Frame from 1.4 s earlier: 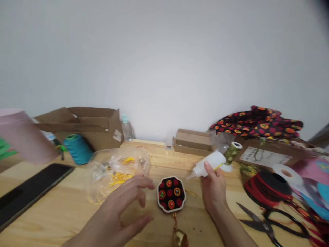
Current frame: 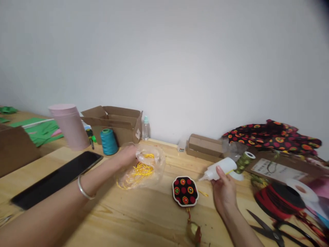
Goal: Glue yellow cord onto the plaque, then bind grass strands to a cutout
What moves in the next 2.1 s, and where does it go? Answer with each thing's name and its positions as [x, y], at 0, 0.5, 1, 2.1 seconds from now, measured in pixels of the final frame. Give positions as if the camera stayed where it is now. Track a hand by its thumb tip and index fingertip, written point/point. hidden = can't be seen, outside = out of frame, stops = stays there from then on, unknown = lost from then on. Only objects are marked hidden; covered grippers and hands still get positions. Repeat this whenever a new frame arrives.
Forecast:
left hand: [141, 158]/[140, 160] [148, 159]/[141, 160] unknown

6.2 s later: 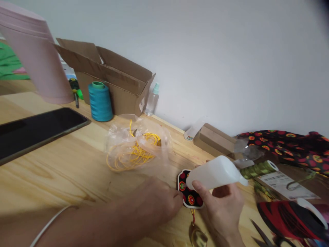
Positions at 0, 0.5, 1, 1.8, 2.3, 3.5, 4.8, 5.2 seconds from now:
white plastic glue bottle: hidden [211, 175] [230, 168] [232, 167] [233, 167] [234, 167] [231, 165] [235, 166]
wooden plaque ornament with patterned fabric, cord and bell: [190, 190] [190, 190] [190, 190] [190, 190] [190, 190] [189, 185] [193, 186] [198, 186]

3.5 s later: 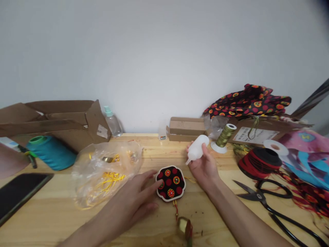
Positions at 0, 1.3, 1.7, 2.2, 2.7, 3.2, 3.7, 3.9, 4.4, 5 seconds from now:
white plastic glue bottle: [197, 148] [192, 148] [197, 147] [201, 149] [202, 149] [202, 150] [201, 148] [202, 148] stops
wooden plaque ornament with patterned fabric, cord and bell: [171, 183] [171, 183] [172, 181] [166, 176] [168, 180] [172, 186] [170, 179] [172, 178] [189, 228] outside
left hand: [151, 201]/[162, 182] [168, 204]/[170, 165] [170, 200]/[171, 164] [162, 194]/[158, 160] [163, 196]/[165, 172] [168, 206]/[170, 163] [166, 189]/[158, 155] [178, 192]/[163, 154] outside/[137, 178] outside/[183, 201]
right hand: [203, 143]/[195, 142] [193, 144]/[191, 142] [199, 143]/[196, 142] [202, 145]/[200, 145] [202, 146]/[200, 146] stops

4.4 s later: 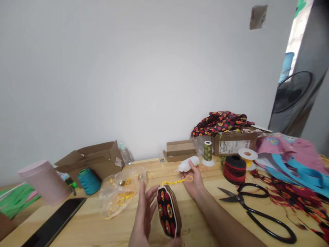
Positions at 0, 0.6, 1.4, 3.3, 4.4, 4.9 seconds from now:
wooden plaque ornament with patterned fabric, cord and bell: [169, 211] [176, 235] [170, 196] stops
clear plastic bag of yellow cords: [122, 191] [122, 191] [122, 191] hidden [129, 193] [127, 193]
left hand: [173, 225]/[139, 182] [170, 244]/[171, 202] [166, 211]/[169, 181] unknown

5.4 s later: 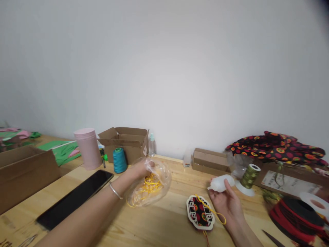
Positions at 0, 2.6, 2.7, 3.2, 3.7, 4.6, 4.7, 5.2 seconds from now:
wooden plaque ornament with patterned fabric, cord and bell: [200, 212] [200, 212] [200, 212] [203, 219] [198, 211] stops
right hand: [221, 180]/[220, 177] [229, 179]/[226, 177] [229, 179]/[226, 177] [229, 177]/[227, 177] [230, 177]/[226, 176] [223, 178]/[221, 177] [224, 178]/[220, 176] [223, 179]/[218, 177]

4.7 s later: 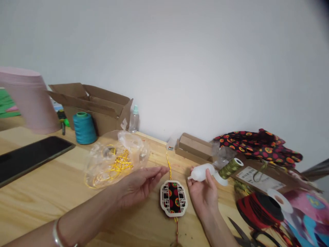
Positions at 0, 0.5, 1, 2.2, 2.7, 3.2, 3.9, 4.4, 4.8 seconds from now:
white plastic glue bottle: [202, 172] [201, 172] [199, 174] [194, 168] [192, 169] [193, 168] [194, 168] [194, 168] [205, 167]
left hand: [159, 170]/[162, 167] [159, 179]/[163, 174] [160, 168]/[162, 177] [166, 180]/[162, 192] [168, 189]/[163, 201] [171, 191]/[165, 203] [172, 192]/[167, 202] [171, 193]/[166, 202] [171, 191]/[170, 193]
right hand: [207, 168]/[203, 166] [206, 169]/[200, 166] [186, 178]/[194, 173] [182, 173]/[190, 169] [181, 174]/[188, 170] [181, 174]/[189, 170] [182, 173]/[190, 171] [182, 174]/[190, 170] [200, 166]/[203, 164]

